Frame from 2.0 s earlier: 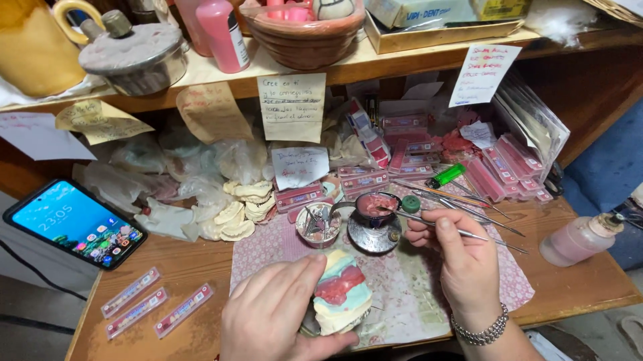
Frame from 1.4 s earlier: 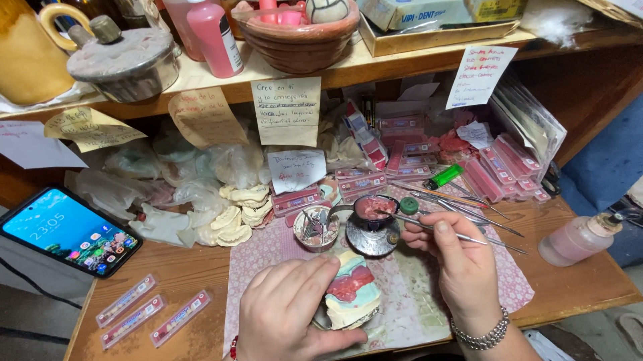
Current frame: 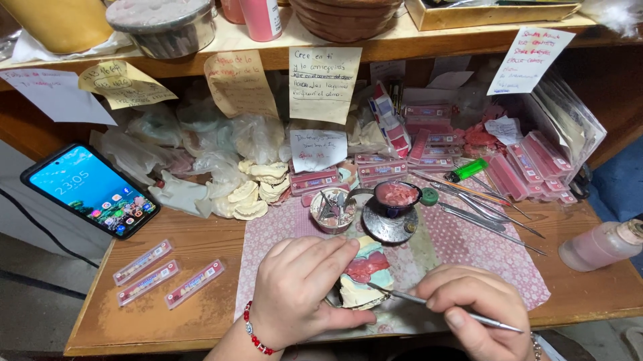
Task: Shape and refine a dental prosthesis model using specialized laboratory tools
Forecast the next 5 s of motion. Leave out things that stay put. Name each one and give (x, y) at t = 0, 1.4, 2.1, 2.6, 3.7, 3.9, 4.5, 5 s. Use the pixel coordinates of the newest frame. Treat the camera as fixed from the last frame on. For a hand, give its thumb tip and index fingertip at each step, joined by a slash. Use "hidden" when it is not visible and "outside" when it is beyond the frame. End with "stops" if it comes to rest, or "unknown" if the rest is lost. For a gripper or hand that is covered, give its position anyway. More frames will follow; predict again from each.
metal wax spatula with spoon tip: (442, 306) (470, 226) (465, 224) (466, 224) (457, 220) (457, 220) (459, 220) (442, 293)
right hand: (453, 316)/(433, 310) (453, 215)/(436, 214) (456, 215)/(440, 212) (457, 215)/(441, 213) (466, 217)/(451, 213) (465, 217)/(450, 214) (468, 218)/(453, 211) (453, 296)/(432, 291)

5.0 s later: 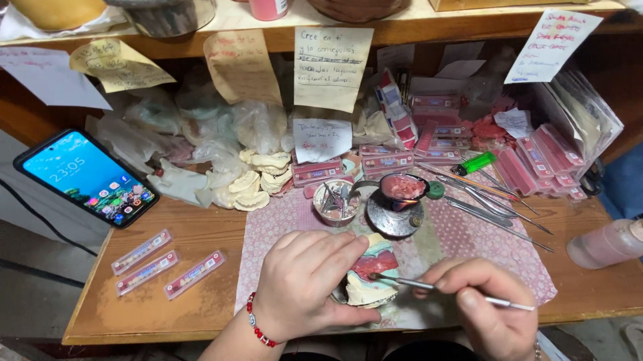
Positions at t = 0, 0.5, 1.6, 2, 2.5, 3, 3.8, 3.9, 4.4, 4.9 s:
dental cast with pink wax on hinged articulator: (371, 270) (371, 274) (376, 274) (378, 275) (379, 275) (378, 273) (376, 279) (375, 283) (373, 289) (374, 289)
metal wax spatula with spoon tip: (452, 292) (453, 318) (486, 233) (473, 214) (468, 218) (465, 218) (465, 257) (463, 265) (481, 290) (477, 295)
left hand: (382, 318)/(363, 243) (381, 327)/(364, 247) (385, 324)/(366, 246) (386, 325)/(369, 248) (387, 323)/(369, 247) (387, 322)/(369, 248) (381, 335)/(353, 248) (377, 345)/(351, 248) (374, 350)/(349, 253) (375, 351)/(350, 255)
right hand: (464, 296)/(440, 290) (456, 326)/(439, 316) (502, 230)/(476, 224) (488, 206)/(462, 204) (478, 213)/(455, 208) (476, 212)/(455, 209) (487, 253)/(460, 253) (482, 262)/(457, 262) (492, 291)/(471, 288) (488, 299)/(460, 290)

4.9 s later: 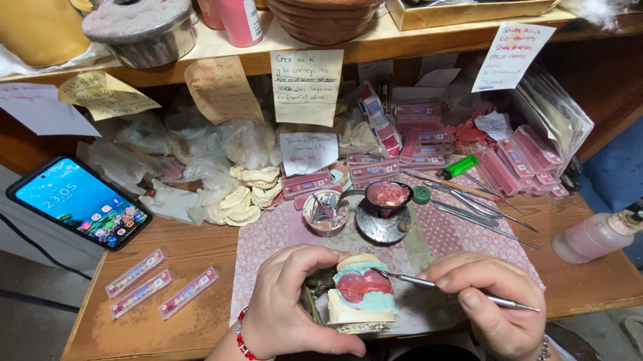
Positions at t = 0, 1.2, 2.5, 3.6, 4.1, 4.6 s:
dental cast with pink wax on hinged articulator: (360, 292) (356, 280) (357, 286) (354, 285) (354, 283) (347, 287)
metal wax spatula with spoon tip: (457, 291) (450, 218) (446, 267) (452, 311) (484, 275) (490, 232)
left hand: (363, 352)/(335, 260) (361, 322)/(347, 239) (367, 325)/(351, 247) (364, 332)/(347, 249) (365, 326)/(344, 243) (353, 331)/(344, 242)
right hand: (467, 294)/(443, 287) (454, 214)/(437, 209) (460, 267)/(436, 265) (459, 323)/(440, 308) (481, 268)/(463, 257) (479, 250)/(469, 225)

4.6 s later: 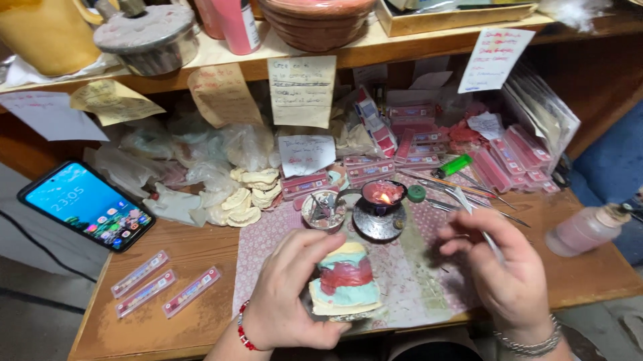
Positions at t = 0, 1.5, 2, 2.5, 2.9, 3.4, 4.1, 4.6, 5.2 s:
dental cast with pink wax on hinged articulator: (344, 280) (296, 288) (296, 287) (297, 289) (296, 291) (294, 294) (309, 289) (316, 282) (316, 276)
metal wax spatula with spoon tip: (480, 227) (434, 235) stops
slim pointed metal wax carver: hidden hidden (433, 276) (375, 275) (368, 282) (352, 298) (392, 292) (461, 220) hidden
left hand: (349, 322)/(340, 238) (289, 326)/(279, 254) (290, 324)/(280, 253) (293, 323)/(282, 254) (289, 325)/(283, 256) (291, 326)/(282, 257) (318, 347)/(290, 243) (316, 294)/(298, 229) (311, 254)/(300, 221)
right hand: (471, 244)/(461, 220) (498, 240)/(495, 228) (402, 277)/(406, 274) (348, 283)/(364, 280) (335, 287)/(345, 287) (334, 299)/(345, 298) (374, 288)/(383, 288) (484, 238)/(475, 218) (459, 243)/(455, 239)

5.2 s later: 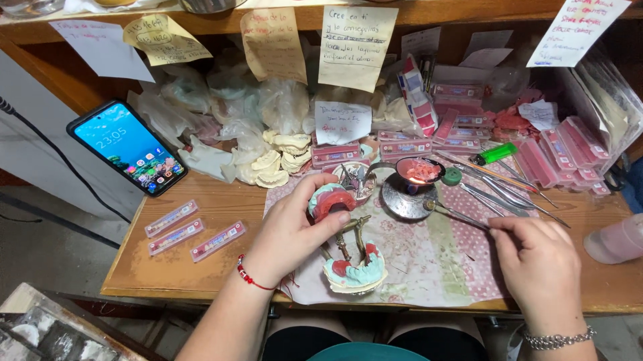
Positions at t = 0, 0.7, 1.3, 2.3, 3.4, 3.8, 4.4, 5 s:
dental cast with pink wax on hinged articulator: (346, 241) (350, 251) (353, 248) (352, 250) (352, 250) (352, 250) (352, 251) (354, 255)
metal wax spatula with spoon tip: (470, 221) (479, 233) (490, 198) (462, 202) (463, 206) (466, 208) (485, 227) (470, 233)
round metal alcohol burner: (409, 199) (409, 199) (409, 199) (412, 199) (415, 209) stops
left hand: (346, 217)/(337, 184) (353, 237)/(356, 197) (364, 250)/(350, 190) (364, 207)/(388, 144) (333, 184)/(345, 136) (341, 233)/(321, 166) (368, 239)/(362, 194) (372, 240)/(367, 207)
right hand: (495, 230)/(492, 226) (474, 266)/(476, 225) (468, 204)/(479, 204) (417, 226)/(452, 206) (418, 241)/(451, 203) (425, 240)/(460, 208) (475, 225)/(465, 208) (469, 232)/(464, 223)

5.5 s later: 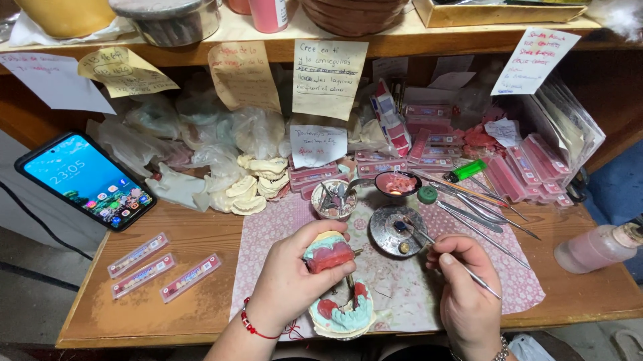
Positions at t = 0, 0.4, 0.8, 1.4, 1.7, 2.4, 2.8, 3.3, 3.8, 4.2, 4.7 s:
metal wax spatula with spoon tip: (452, 260) (476, 253) (494, 248) (460, 253) (471, 251) (450, 257) (404, 308) (381, 312) (376, 316) stops
right hand: (444, 256)/(439, 249) (470, 251)/(461, 242) (485, 248)/(477, 236) (451, 247)/(439, 241) (465, 249)/(454, 240) (450, 260)/(435, 232) (377, 297)/(392, 296) (355, 295)/(373, 305) (356, 304)/(372, 316) (353, 301)/(369, 312) (355, 308)/(367, 312)

